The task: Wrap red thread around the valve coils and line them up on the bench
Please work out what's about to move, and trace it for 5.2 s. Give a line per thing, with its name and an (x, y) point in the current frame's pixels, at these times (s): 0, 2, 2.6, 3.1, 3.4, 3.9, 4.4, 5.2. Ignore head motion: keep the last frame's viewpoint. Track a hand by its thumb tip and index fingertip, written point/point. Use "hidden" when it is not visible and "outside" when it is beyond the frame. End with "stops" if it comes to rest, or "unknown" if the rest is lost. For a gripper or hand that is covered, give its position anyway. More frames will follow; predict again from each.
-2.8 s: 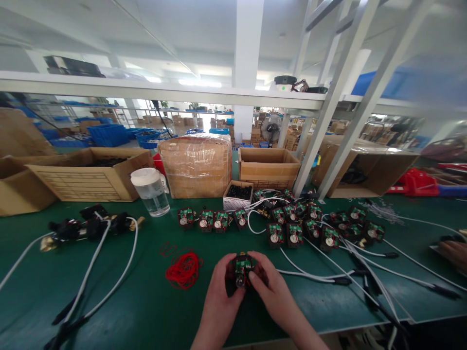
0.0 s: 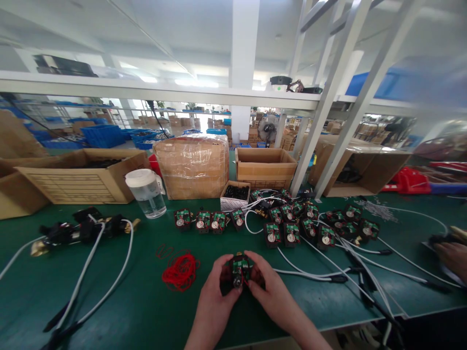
right hand: (253, 285)/(245, 255) (266, 230)/(263, 247) (263, 275)/(257, 262) (262, 282)/(258, 283) (251, 281)/(252, 278) (247, 280)/(248, 280) stops

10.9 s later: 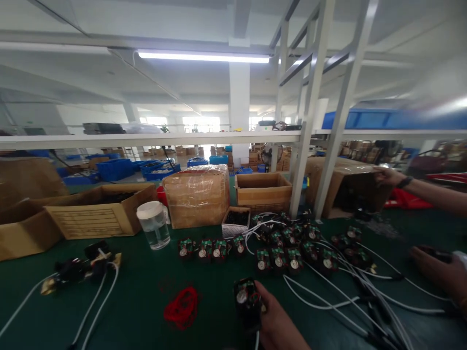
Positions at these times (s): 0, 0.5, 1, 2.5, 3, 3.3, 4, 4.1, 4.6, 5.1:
black valve with green circuit board and white cable: (247, 297) (244, 299) (236, 299) (230, 311) (235, 307) stops
right hand: (239, 323)/(240, 286) (245, 312)/(242, 281) (274, 337)/(274, 342) (270, 294)/(259, 291) (267, 291)/(260, 288) (268, 290)/(261, 288) (234, 276)/(226, 275) (215, 280)/(209, 274) (180, 289)/(180, 289) (186, 279)/(186, 281)

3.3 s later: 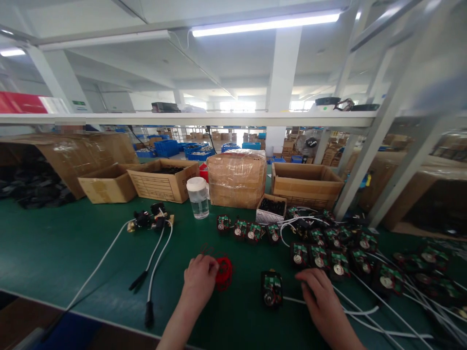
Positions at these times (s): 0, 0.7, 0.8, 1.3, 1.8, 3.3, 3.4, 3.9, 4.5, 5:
short piece of red thread: hidden (220, 251) (220, 249) (218, 249) (221, 248) (256, 252) (255, 259) (264, 274) (275, 293) (276, 300)
left hand: (212, 265)/(218, 269) (219, 244)/(218, 250) (219, 243)/(219, 249) (216, 241)/(218, 244) (221, 247)/(225, 250) (229, 254)/(231, 248) (237, 253)/(249, 252) (253, 266)/(274, 282) (267, 273)/(290, 310) (275, 276)/(293, 312)
right hand: (304, 285)/(296, 280) (272, 261)/(264, 258) (253, 259)/(247, 252) (220, 257)/(221, 257) (226, 250)/(226, 252) (256, 251)/(256, 257) (257, 258)/(256, 265) (285, 260)/(273, 265) (289, 308)/(277, 305) (286, 314)/(284, 325)

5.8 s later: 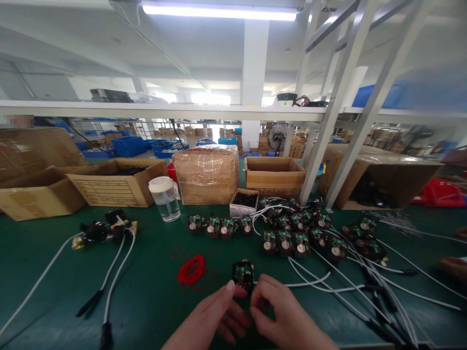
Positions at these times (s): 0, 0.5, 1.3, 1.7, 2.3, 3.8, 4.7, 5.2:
short piece of red thread: (244, 297) (246, 295) (245, 276) (244, 270) (243, 263) (249, 262) stops
left hand: (234, 283)/(248, 304) (237, 301)/(241, 305) (236, 276)/(240, 282) (235, 270)/(239, 275) (234, 265)/(239, 270) (242, 263)/(248, 265) stops
right hand: (259, 314)/(256, 316) (259, 297)/(257, 300) (255, 275)/(253, 278) (254, 269)/(252, 271) (251, 264)/(249, 268) (255, 261)/(252, 264) (254, 267)/(252, 265) (252, 264)/(250, 265)

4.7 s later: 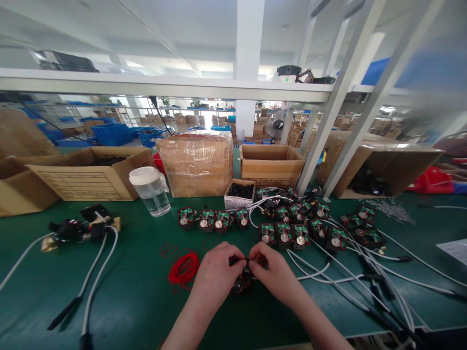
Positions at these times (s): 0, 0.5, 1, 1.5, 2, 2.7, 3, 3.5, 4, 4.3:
left hand: (241, 261)/(245, 263) (240, 264)/(243, 261) (238, 262)/(245, 261) (232, 262)/(236, 261) (230, 270)/(234, 259) (234, 291)/(234, 269) (238, 287)/(237, 272) (229, 297)/(226, 255) (234, 288)/(234, 255) (236, 285)/(234, 255)
right hand: (252, 264)/(250, 263) (250, 261)/(247, 263) (249, 262)/(248, 263) (248, 262)/(248, 263) (251, 264)/(246, 263) (253, 291)/(248, 263) (251, 289)/(246, 273) (269, 247)/(266, 245) (236, 192)/(238, 187) (236, 191)/(238, 187)

